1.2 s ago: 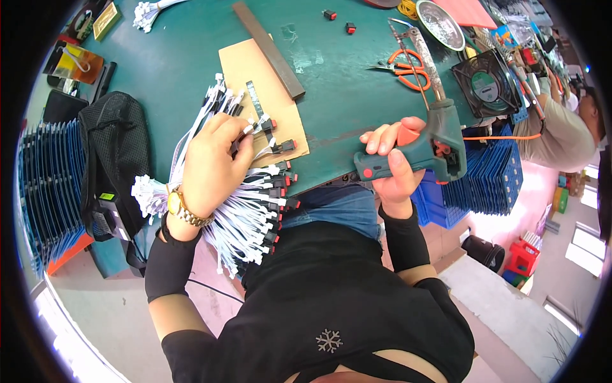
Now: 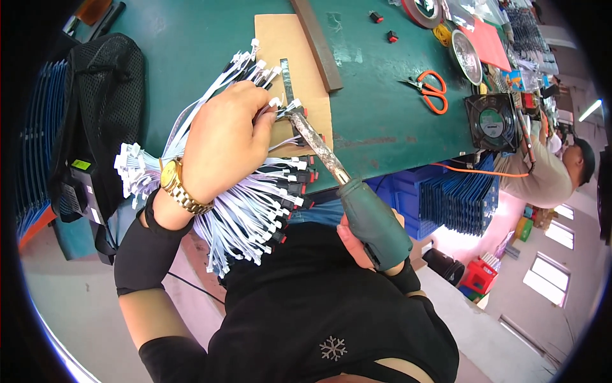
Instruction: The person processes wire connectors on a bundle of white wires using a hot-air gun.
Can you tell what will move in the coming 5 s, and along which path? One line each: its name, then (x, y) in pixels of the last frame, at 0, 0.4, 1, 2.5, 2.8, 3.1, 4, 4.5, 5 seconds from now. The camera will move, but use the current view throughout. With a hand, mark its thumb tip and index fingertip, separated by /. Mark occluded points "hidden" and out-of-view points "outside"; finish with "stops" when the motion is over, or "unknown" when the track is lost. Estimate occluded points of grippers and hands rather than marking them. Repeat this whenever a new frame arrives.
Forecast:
green soldering gun with red trigger: (361, 206) (361, 206) (397, 190) (379, 184) (392, 191) (397, 194) (396, 193) (390, 190) (383, 193)
bundle of white wires with connectors: (222, 177) (222, 177) (222, 177) (226, 177) (237, 167) (231, 172) stops
left hand: (268, 111)/(263, 109) (269, 110)/(264, 108) (269, 114)/(264, 112) (265, 129)/(266, 118) (284, 117)/(286, 110) (287, 121)/(283, 116) (276, 130)/(282, 118) (268, 127)/(264, 118) (265, 119)/(263, 113)
right hand: (342, 223)/(345, 217) (334, 229)/(336, 218) (355, 215)/(366, 183) (354, 208)/(362, 203) (360, 207)/(365, 203) (364, 209)/(373, 192) (364, 209)/(365, 202) (356, 209)/(367, 185) (349, 211)/(359, 185)

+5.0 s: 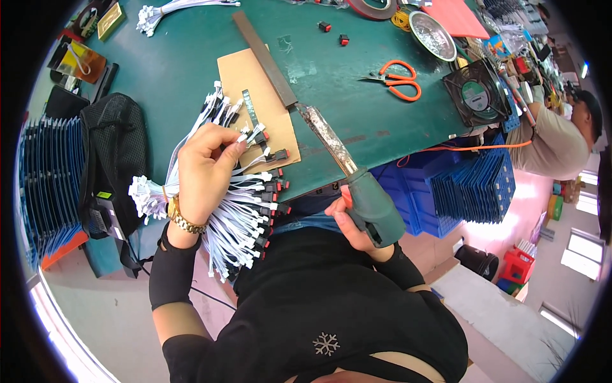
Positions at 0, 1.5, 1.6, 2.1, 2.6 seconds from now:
green soldering gun with red trigger: (365, 191) (335, 210) (333, 209) (341, 211) (349, 211)
right hand: (336, 214)/(338, 187) (323, 230)/(322, 225) (323, 230)/(323, 226) (325, 231)/(323, 223) (333, 233)/(328, 212)

